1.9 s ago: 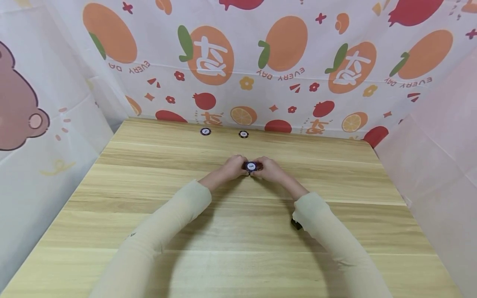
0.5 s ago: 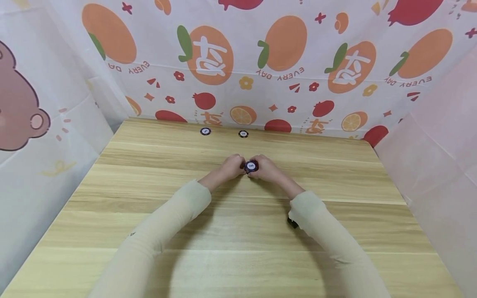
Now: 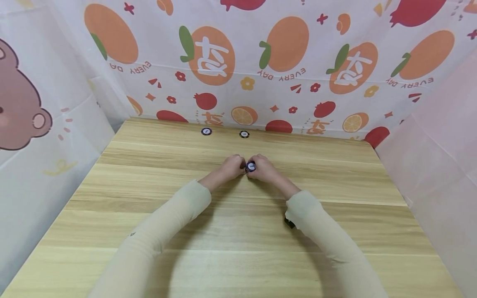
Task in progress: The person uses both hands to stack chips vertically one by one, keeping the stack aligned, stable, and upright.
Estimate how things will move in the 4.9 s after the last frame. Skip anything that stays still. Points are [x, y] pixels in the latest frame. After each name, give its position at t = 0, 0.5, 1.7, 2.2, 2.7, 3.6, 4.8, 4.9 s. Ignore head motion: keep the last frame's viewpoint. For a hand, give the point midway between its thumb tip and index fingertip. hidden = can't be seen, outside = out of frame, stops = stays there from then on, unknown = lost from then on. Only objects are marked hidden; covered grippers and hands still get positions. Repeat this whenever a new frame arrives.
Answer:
black poker chip: [244, 134] [244, 134] [247, 141] [243, 146] [241, 150] [238, 154] [240, 158] [240, 158]
left hand: [233, 169] [230, 159] [233, 142] [229, 147] [228, 154] [226, 158] stops

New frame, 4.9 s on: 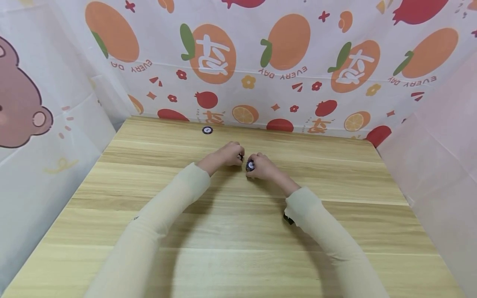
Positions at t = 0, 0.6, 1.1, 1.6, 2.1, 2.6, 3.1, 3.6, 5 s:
black poker chip: [241, 156] [242, 157] [248, 160] [254, 163] stops
left hand: [229, 160] [231, 160] [237, 163] [244, 168] [245, 169] [242, 165] [237, 167] stops

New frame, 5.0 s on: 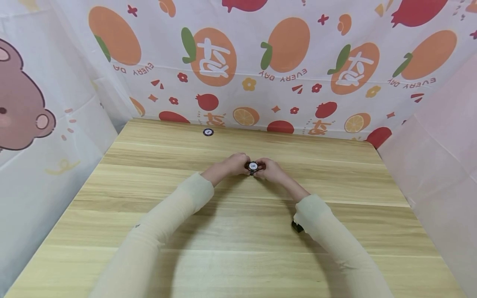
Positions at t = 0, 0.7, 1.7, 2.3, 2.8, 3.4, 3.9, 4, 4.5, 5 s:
purple poker chip: [208, 132] [208, 132] [208, 132] [214, 146] [217, 146] [218, 148] [219, 150] [219, 150] [220, 150] [223, 151]
left hand: [236, 171] [233, 169] [201, 141] [202, 147] [204, 148] [206, 152] [209, 153] [209, 153] [209, 154] [214, 155]

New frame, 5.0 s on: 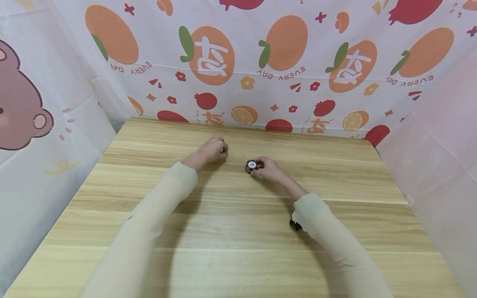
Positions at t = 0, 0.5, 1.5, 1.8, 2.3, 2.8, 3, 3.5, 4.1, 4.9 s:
purple poker chip: [222, 150] [232, 152] [246, 157] [248, 158] [252, 161] stops
left hand: [213, 154] [222, 156] [235, 162] [239, 161] [242, 159] [242, 164] [243, 164] [243, 165] [236, 167] [236, 166]

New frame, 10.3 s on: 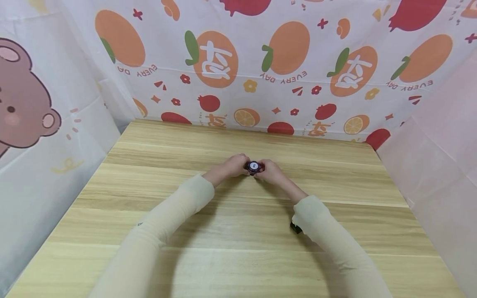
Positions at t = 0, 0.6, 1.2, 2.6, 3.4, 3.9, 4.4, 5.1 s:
left hand: [237, 171] [235, 170] [232, 168] [232, 169] [231, 169] [232, 169] [232, 169] [189, 143]
right hand: [243, 171] [242, 170] [241, 170] [243, 173] [241, 169] [240, 170] [240, 171] [285, 158]

